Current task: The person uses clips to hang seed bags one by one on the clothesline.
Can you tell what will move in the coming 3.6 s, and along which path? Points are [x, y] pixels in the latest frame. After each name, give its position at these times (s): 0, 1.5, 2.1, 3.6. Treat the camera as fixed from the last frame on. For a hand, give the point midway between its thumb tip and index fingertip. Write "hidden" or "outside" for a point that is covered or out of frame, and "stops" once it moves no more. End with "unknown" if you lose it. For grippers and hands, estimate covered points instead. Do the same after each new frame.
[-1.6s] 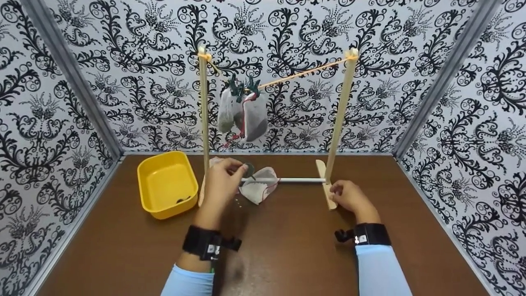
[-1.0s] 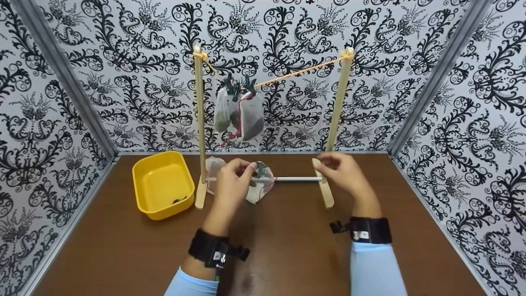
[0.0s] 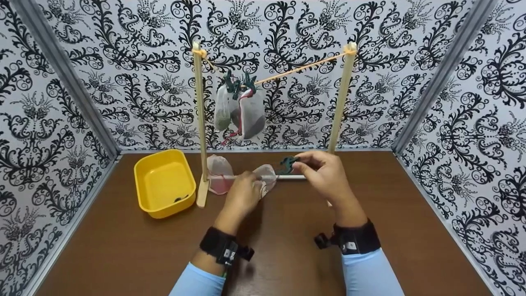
dark green clip: [288, 164] [297, 158] [298, 158] [271, 83]
mesh bag of white seeds: [265, 178] [264, 172] [277, 123] [271, 107]
left hand: [263, 184] [266, 180] [269, 111] [263, 93]
right hand: [295, 165] [308, 158] [307, 158] [272, 76]

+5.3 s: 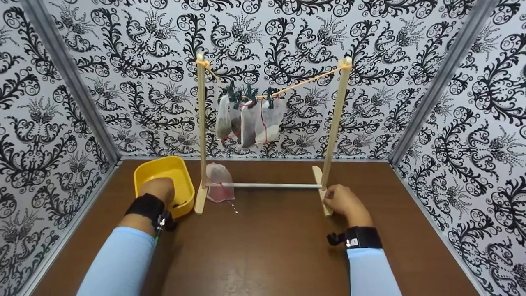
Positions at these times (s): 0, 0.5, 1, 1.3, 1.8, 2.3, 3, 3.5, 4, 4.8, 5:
dark green clip: [178, 205] [178, 205] [195, 191] [205, 183] [222, 169] [253, 179] [267, 195] [274, 190] [283, 184] [290, 180] [292, 180]
mesh bag of pink seeds: [219, 183] [219, 183] [219, 183] [219, 183] [219, 183] [219, 183] [219, 183] [219, 183] [238, 188] [243, 193] [233, 178]
left hand: [166, 205] [170, 208] [178, 208] [182, 181] [223, 165] [254, 178] [271, 192] [253, 192] [247, 207] [239, 203] [229, 188]
right hand: [326, 203] [326, 205] [327, 205] [326, 204] [327, 205] [307, 187] [273, 194] [281, 190] [290, 182] [297, 179] [298, 178]

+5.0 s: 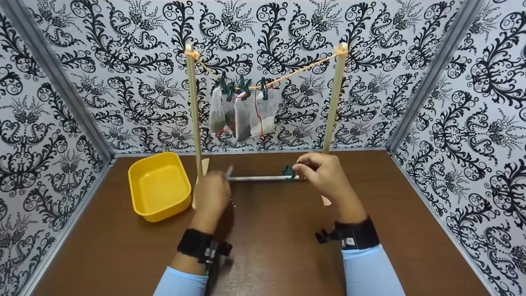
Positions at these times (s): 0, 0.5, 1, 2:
dark green clip: [289, 172] [297, 167] [304, 125] [214, 74]
mesh bag of pink seeds: [228, 174] [204, 148] [205, 95] [199, 98]
left hand: [226, 182] [200, 147] [201, 94] [202, 90]
right hand: [296, 170] [307, 165] [313, 122] [214, 66]

